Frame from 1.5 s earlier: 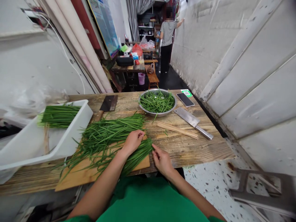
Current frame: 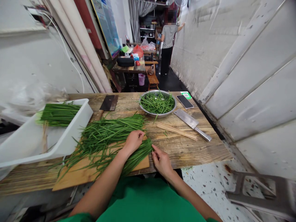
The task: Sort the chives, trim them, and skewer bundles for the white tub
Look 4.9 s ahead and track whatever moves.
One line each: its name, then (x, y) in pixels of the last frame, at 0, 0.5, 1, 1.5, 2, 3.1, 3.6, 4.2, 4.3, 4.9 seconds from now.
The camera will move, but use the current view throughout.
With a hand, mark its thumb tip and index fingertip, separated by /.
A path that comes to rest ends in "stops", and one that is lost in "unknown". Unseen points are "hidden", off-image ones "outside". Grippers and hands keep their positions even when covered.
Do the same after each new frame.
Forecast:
left hand: (143, 135)/(145, 137) (143, 136)/(145, 138) (145, 139)/(148, 141) (135, 129)/(136, 128) (145, 138)/(145, 139) (145, 137)/(146, 140) (138, 140)/(139, 139) (132, 136)/(132, 136) (135, 134)/(135, 134) (131, 134)/(132, 136)

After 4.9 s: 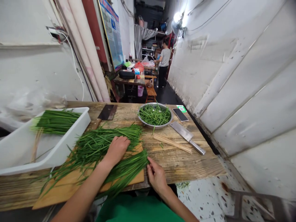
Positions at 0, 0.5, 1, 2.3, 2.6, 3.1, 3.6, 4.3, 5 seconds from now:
left hand: (129, 144)/(129, 146) (136, 148)/(139, 147) (138, 149)/(139, 147) (136, 151)/(138, 152) (139, 153)/(140, 154) (139, 148)/(140, 147) (139, 148)/(140, 147) (139, 148)/(141, 148) (140, 150)/(142, 152)

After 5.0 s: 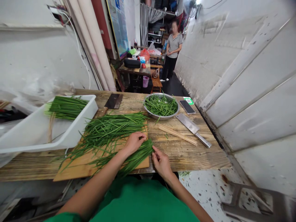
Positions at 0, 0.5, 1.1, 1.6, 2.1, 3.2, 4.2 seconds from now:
left hand: (145, 138)/(147, 140) (139, 133)/(139, 133) (142, 137)/(145, 135) (143, 135)/(144, 133) (143, 136)/(144, 139) (142, 138)/(144, 139) (136, 132)/(137, 132)

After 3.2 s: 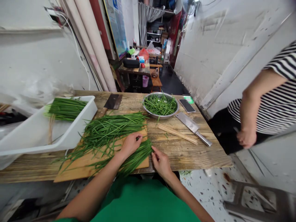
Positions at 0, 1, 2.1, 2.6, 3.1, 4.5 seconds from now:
left hand: (142, 138)/(144, 138) (135, 133)/(136, 132) (141, 136)/(141, 137) (143, 137)/(144, 139) (143, 138)/(143, 139) (138, 136)/(138, 137)

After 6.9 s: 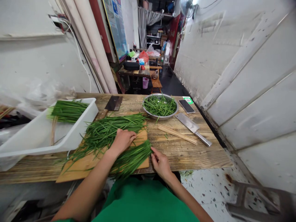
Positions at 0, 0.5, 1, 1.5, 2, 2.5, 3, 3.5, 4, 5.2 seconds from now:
left hand: (137, 136)/(137, 138) (140, 139)/(138, 141) (142, 137)/(143, 139) (143, 137)/(144, 140) (142, 138)/(140, 143) (142, 138)/(143, 141) (142, 139)/(143, 141) (143, 139)/(144, 141) (138, 137)/(140, 138) (141, 136)/(141, 137)

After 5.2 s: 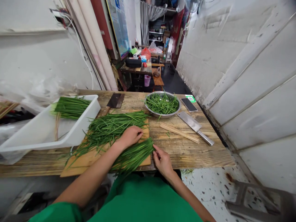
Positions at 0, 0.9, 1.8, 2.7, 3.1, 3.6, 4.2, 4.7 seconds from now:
left hand: (142, 133)/(143, 135) (145, 136)/(145, 138) (143, 134)/(142, 136) (145, 136)/(145, 138) (145, 136)/(146, 138) (146, 137)/(147, 139) (139, 131)/(140, 132) (134, 131)/(133, 134)

